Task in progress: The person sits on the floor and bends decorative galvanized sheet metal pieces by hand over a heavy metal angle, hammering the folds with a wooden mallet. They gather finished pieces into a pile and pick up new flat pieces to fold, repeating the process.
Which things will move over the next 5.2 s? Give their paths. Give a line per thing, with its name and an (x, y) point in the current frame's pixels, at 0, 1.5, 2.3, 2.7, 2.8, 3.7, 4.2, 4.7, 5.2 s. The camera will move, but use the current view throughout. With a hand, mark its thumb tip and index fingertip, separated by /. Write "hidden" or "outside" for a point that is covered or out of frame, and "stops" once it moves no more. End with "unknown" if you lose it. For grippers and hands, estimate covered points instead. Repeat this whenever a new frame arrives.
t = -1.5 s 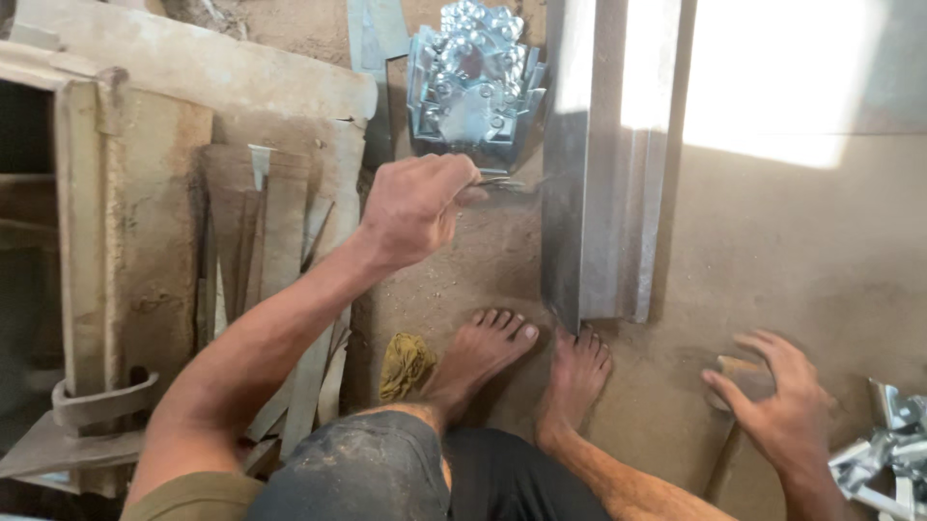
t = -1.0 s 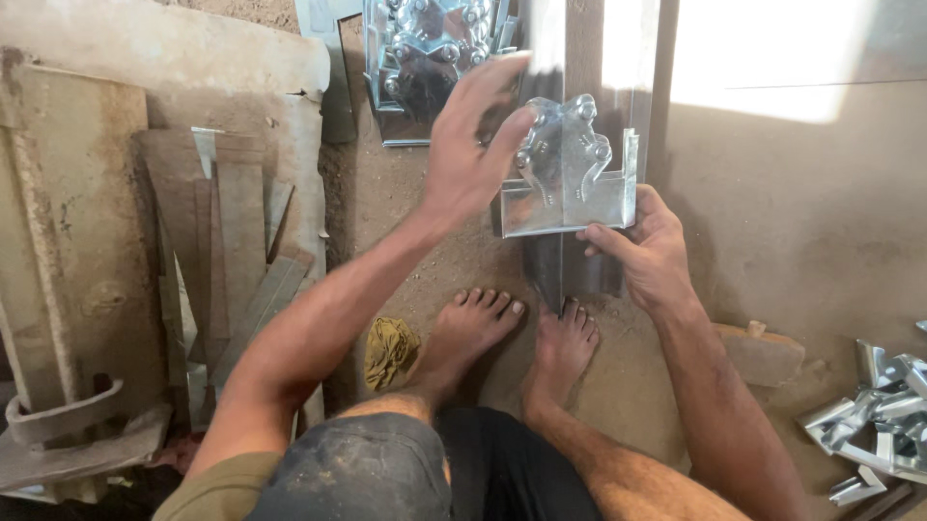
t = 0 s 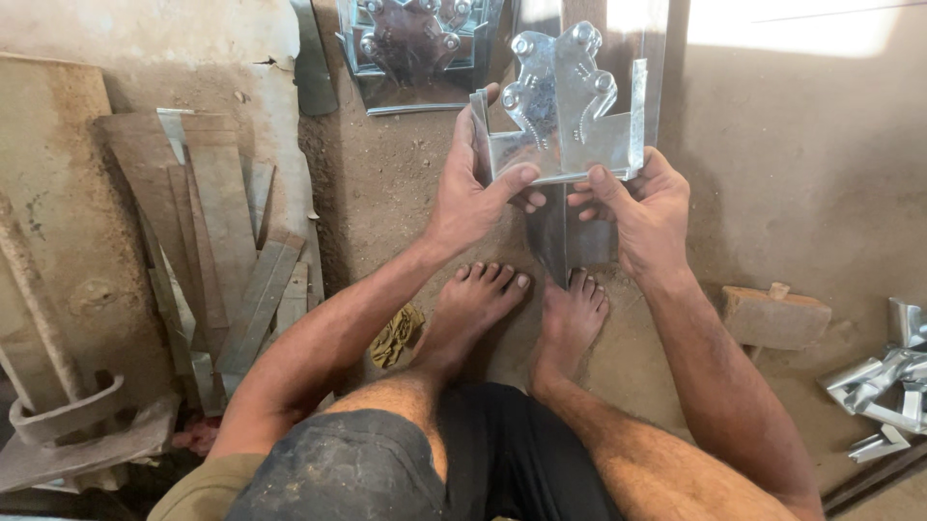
wooden mallet: (766, 331) (766, 331) (766, 331) (766, 331) (766, 331) (761, 333) (807, 315) (701, 139) (862, 174)
left hand: (533, 176)/(488, 86) (540, 161)/(522, 119) (533, 153)/(481, 88) (612, 54)/outside (606, 64)/outside (571, 159)/(539, 39) (573, 176)/(552, 36) (567, 178)/(550, 35) (565, 181)/(550, 39)
right hand: (598, 171)/(604, 161) (560, 64)/(593, 21) (545, 74)/(577, 16) (584, 46)/(597, 5) (574, 50)/outside (705, 312)/(772, 308) (746, 371)/(774, 361) (679, 253)/(666, 279) (697, 253)/(675, 272)

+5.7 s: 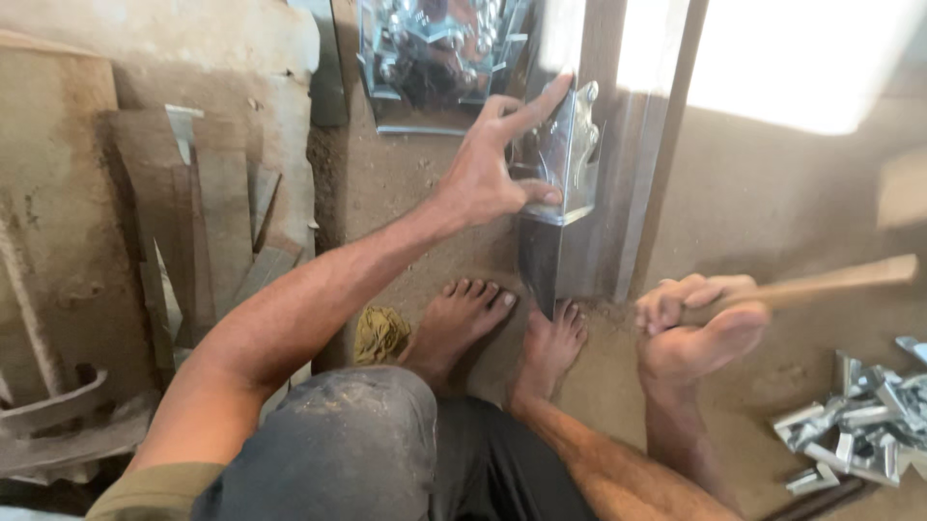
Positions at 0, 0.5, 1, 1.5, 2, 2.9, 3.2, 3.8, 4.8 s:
embossed galvanized sheet metal piece: (562, 155) (588, 200) (565, 211) (564, 209) (563, 209) (556, 202) (848, 204) (844, 267) (844, 267)
embossed galvanized sheet metal piece: (432, 65) (432, 65) (432, 65) (432, 65) (432, 65) (432, 65) (432, 65) (437, 62) (567, 189)
wooden mallet: (876, 239) (787, 234) (724, 240) (830, 317) (803, 233) (665, 343) stops
left hand: (560, 212)/(564, 88) (596, 208)/(571, 91) (557, 225)/(559, 119) (563, 234)/(558, 131) (566, 234)/(560, 130) (425, 90)/outside (417, 89)/(426, 14) (425, 86)/(419, 54) (535, 229)/(524, 171)
right hand: (708, 274)/(668, 284) (696, 312)/(662, 330) (671, 330)/(644, 347) (688, 341)/(664, 336) (677, 339)/(656, 346) (594, 219)/(524, 197) (562, 281)/(559, 263) (700, 260)/(754, 234) (589, 237)/(613, 174)

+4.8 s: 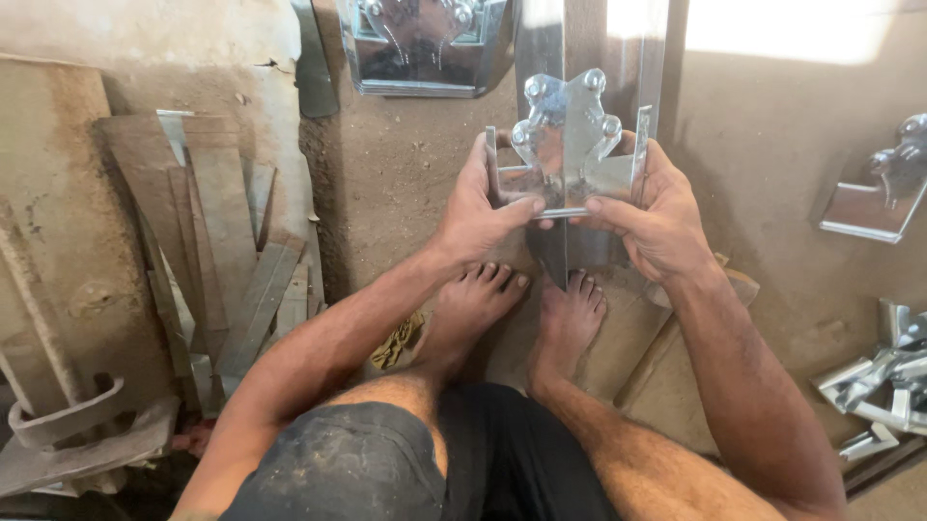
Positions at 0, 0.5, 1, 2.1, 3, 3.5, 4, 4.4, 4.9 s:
wooden mallet: (687, 311) (687, 311) (687, 311) (701, 305) (817, 141) (746, 103) (811, 183) (786, 221) (685, 172)
left hand: (538, 198)/(520, 141) (542, 195)/(516, 136) (619, 124)/(555, 42) (574, 208)/(551, 81) (565, 208)/(555, 78) (569, 211)/(553, 79) (592, 187)/(525, 77) (577, 177)/(647, 144) (566, 214)/(548, 107)
right hand: (594, 199)/(614, 131) (560, 108)/(582, 52) (576, 100)/(587, 48) (672, 360)/(698, 358) (708, 296)/(672, 300) (707, 251)/(675, 280) (717, 271)/(684, 295) (707, 306)/(677, 324) (670, 285)/(659, 303)

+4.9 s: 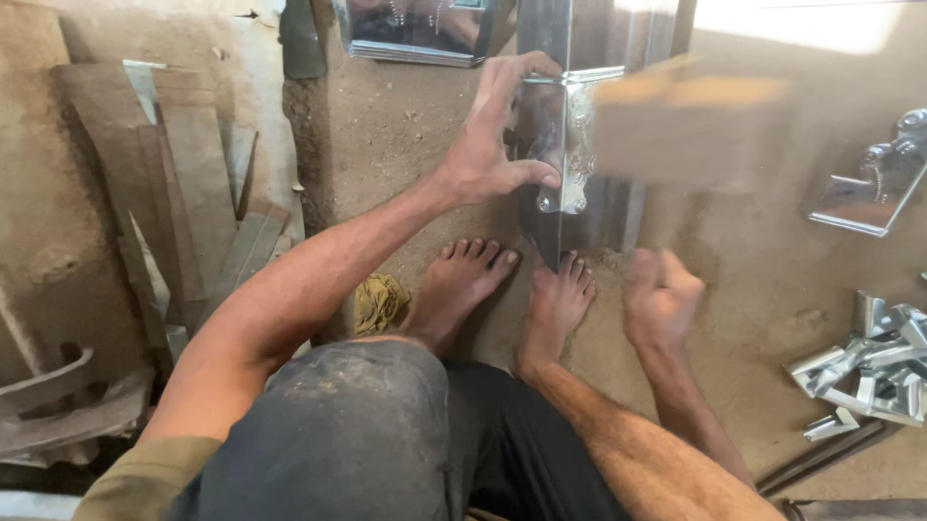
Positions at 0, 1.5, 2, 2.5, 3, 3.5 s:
embossed galvanized sheet metal piece: (872, 181) (872, 181) outside outside outside outside
embossed galvanized sheet metal piece: (568, 133) (557, 129) (557, 129) (561, 131) (862, 250) (863, 254)
wooden mallet: (684, 152) (673, 308) stops
left hand: (561, 191)/(549, 76) (506, 169)/(483, 101) (485, 160)/(478, 130) (430, 27)/outside outside (370, 6)/outside
right hand: (661, 267)/(649, 285) (839, 240)/(890, 205) outside (580, 155)/(498, 137) (832, 241)/(899, 230) (716, 217)/(791, 181)

